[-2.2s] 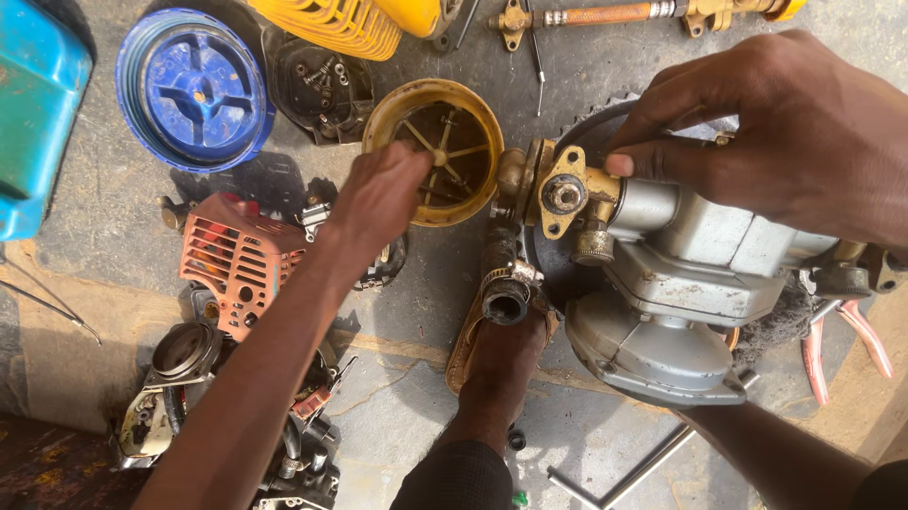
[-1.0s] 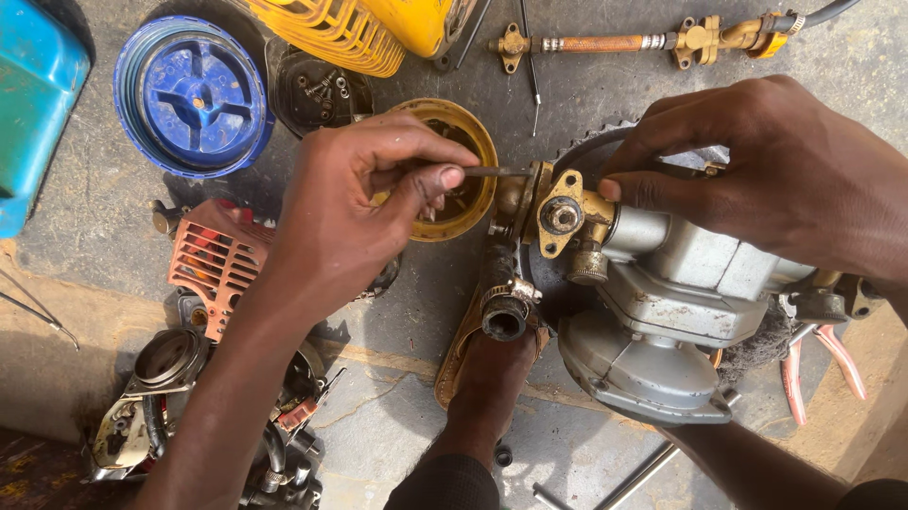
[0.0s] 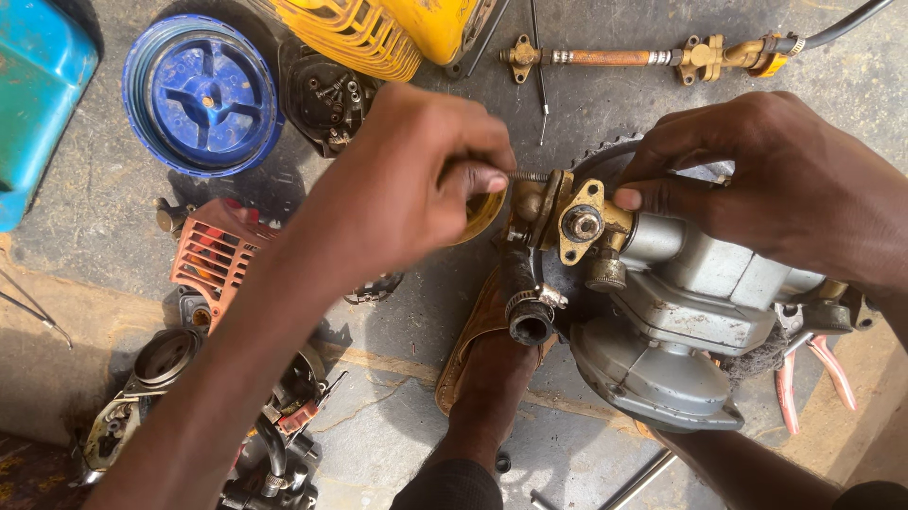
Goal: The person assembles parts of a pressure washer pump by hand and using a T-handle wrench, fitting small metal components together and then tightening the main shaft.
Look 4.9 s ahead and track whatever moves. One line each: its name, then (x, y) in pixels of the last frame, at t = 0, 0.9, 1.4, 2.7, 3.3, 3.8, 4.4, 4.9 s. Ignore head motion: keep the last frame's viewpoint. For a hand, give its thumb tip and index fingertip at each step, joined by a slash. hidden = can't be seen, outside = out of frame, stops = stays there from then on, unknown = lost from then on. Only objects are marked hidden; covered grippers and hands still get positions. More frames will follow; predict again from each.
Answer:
silver pump assembly with brass fittings: (695, 289) (711, 279) stops
long dark bolt: (522, 177) hidden hidden (537, 177) (546, 177) stops
left hand: (492, 172)/(503, 173) (549, 177)/(540, 161) (540, 168)/(559, 119) (519, 175)/(521, 163) (531, 173)/(532, 166) (525, 173)/(529, 166) (531, 174)/(525, 175) (525, 190)/(528, 189)
right hand: (618, 206)/(620, 197) (644, 192)/(657, 180) (643, 191)/(651, 180) (660, 137)/(648, 150) (642, 190)/(633, 190) (650, 201)/(623, 190) (657, 160)/(634, 161) (670, 143)/(647, 145)

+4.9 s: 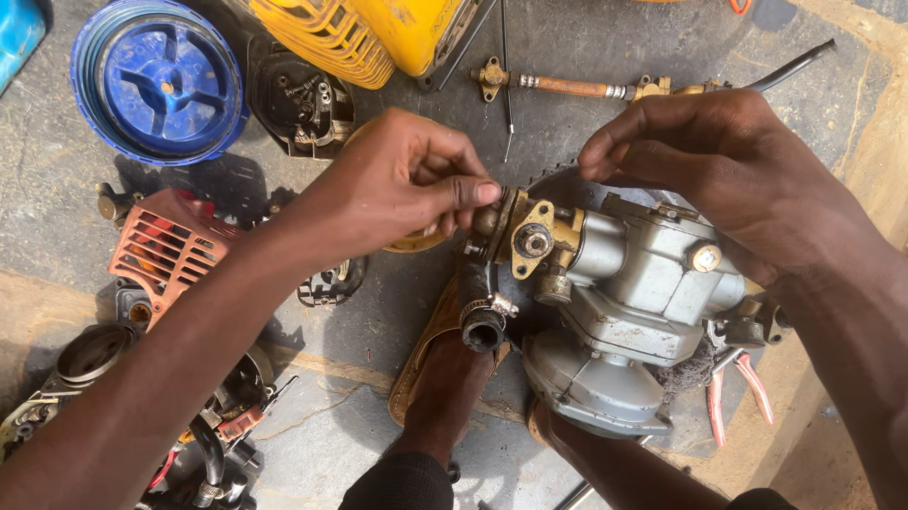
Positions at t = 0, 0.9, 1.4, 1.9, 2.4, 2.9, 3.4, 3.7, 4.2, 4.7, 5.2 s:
left hand: (483, 205)/(486, 204) (483, 198)/(481, 196) (484, 201)/(487, 188) (482, 199)/(483, 191) (477, 196)/(466, 203) (478, 199)/(478, 196) (481, 197)/(476, 200) (481, 206)/(480, 194) (483, 194)/(476, 200) (482, 192)/(477, 196) (479, 205)/(493, 150)
right hand: (614, 173)/(594, 173) (610, 169)/(592, 168) (611, 167)/(597, 166) (610, 168)/(595, 164) (611, 168)/(596, 164) (619, 160)/(603, 157) (613, 161)/(601, 160) (616, 164)/(604, 163) (617, 170)/(606, 159) (618, 170)/(608, 166) (796, 180)/(796, 160)

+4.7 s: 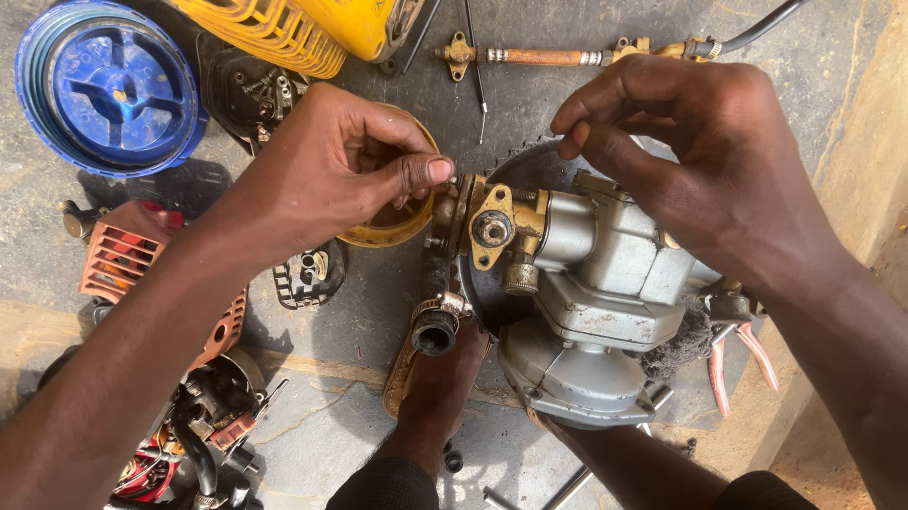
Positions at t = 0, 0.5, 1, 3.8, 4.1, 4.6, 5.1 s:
silver pump assembly with brass fittings: (610, 278) (610, 278) (610, 273) (460, 186) (450, 206) (416, 227) (435, 207)
left hand: (445, 178)/(442, 182) (433, 193)/(451, 131) (578, 373)/(620, 178) (435, 227)/(361, 173) (414, 285)/(339, 241) (403, 285)/(335, 203) (416, 294)/(342, 226)
right hand: (586, 142)/(575, 138) (772, 137)/(774, 115) (740, 342)/(698, 333) (635, 54)/(578, 10) (645, 88)/(596, 26) (596, 107)/(549, 17) (582, 59)/(561, 48)

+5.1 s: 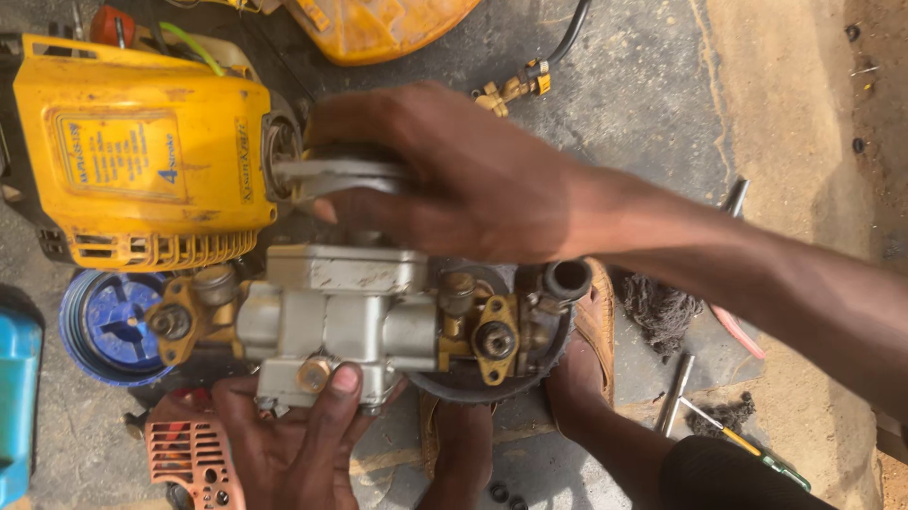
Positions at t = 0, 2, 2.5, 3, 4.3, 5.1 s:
silver pump assembly with brass fittings: (335, 315) (402, 258) stops
long T-handle socket wrench: (733, 203) (733, 203) (733, 203) (693, 236) (841, 389) (792, 389)
right hand: (319, 207)/(332, 187) (658, 508)/(647, 487) outside/(616, 482) (725, 253)/(742, 204) outside outside

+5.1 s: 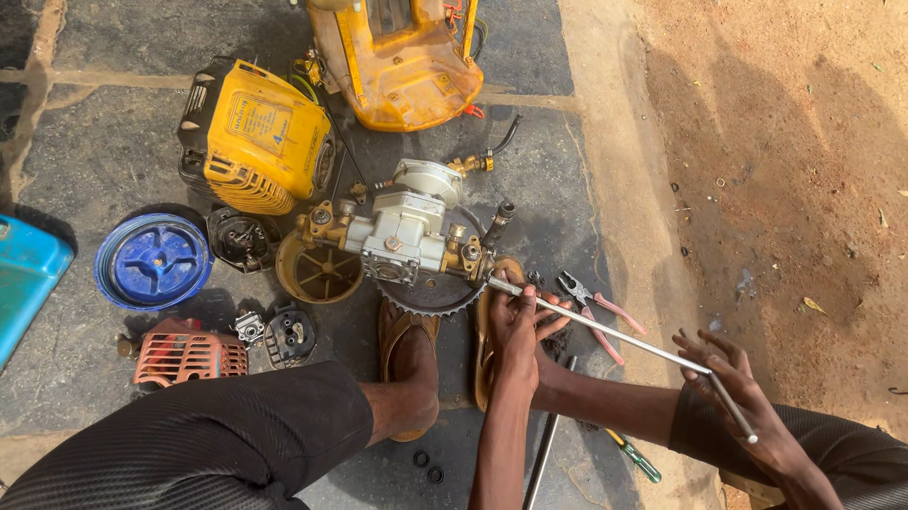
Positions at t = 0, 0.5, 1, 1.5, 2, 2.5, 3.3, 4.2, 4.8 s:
long T-handle socket wrench: (617, 333) (590, 322) (595, 333) (597, 336) (594, 350) (595, 350) (589, 359) stops
left hand: (531, 286)/(530, 278) (512, 280)/(526, 288) (502, 278)/(522, 289) (502, 287)/(513, 278) (502, 286)/(520, 281) (503, 289)/(511, 280) (498, 285)/(522, 291) (506, 289)/(506, 275) (501, 288)/(509, 283)
right hand: (698, 389)/(686, 348) (685, 346)/(663, 363) (692, 383)/(676, 375) (702, 395)/(697, 383) (704, 409)/(697, 404) (695, 411)/(679, 422) (703, 418)/(683, 430) (682, 414)/(663, 421) (690, 436)/(670, 444)

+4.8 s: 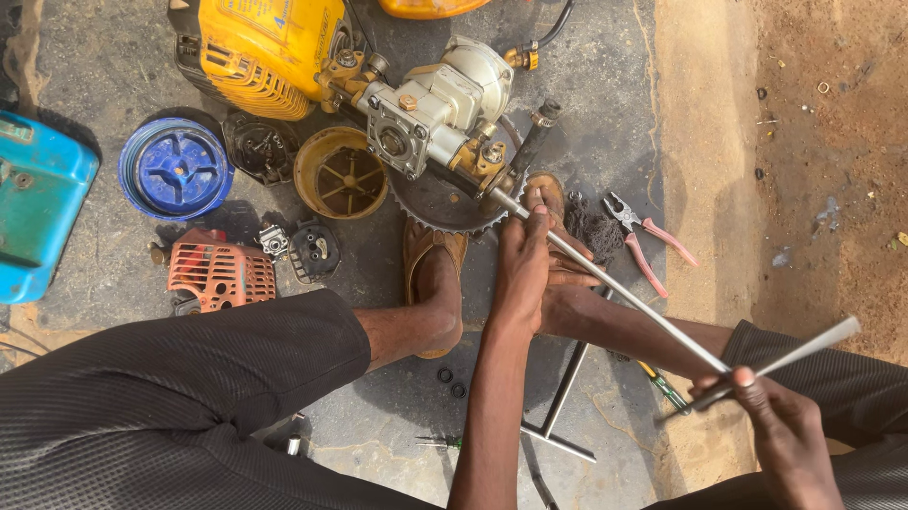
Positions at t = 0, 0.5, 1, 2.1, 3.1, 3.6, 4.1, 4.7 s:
silver pump assembly with brass fittings: (430, 116) (430, 116) (441, 114) (439, 126) (434, 129) (438, 124) (447, 111) (442, 114)
long T-handle socket wrench: (626, 293) (627, 289) (598, 287) (605, 316) (590, 328) (620, 311) (604, 299) (637, 287)
left hand: (537, 207)/(548, 202) (536, 203)/(532, 186) (480, 32)/outside (460, 87)/(423, 73) (456, 86)/(419, 72) (462, 80)/(427, 66) (475, 64)/(433, 45) (471, 66)/(431, 49)
right hand: (736, 375)/(710, 381) (701, 363)/(718, 335) (680, 359)/(682, 356) (730, 355)/(701, 357) (696, 391)/(690, 369) (719, 418)/(731, 359) (685, 376)/(680, 363) (765, 347)/(799, 347)

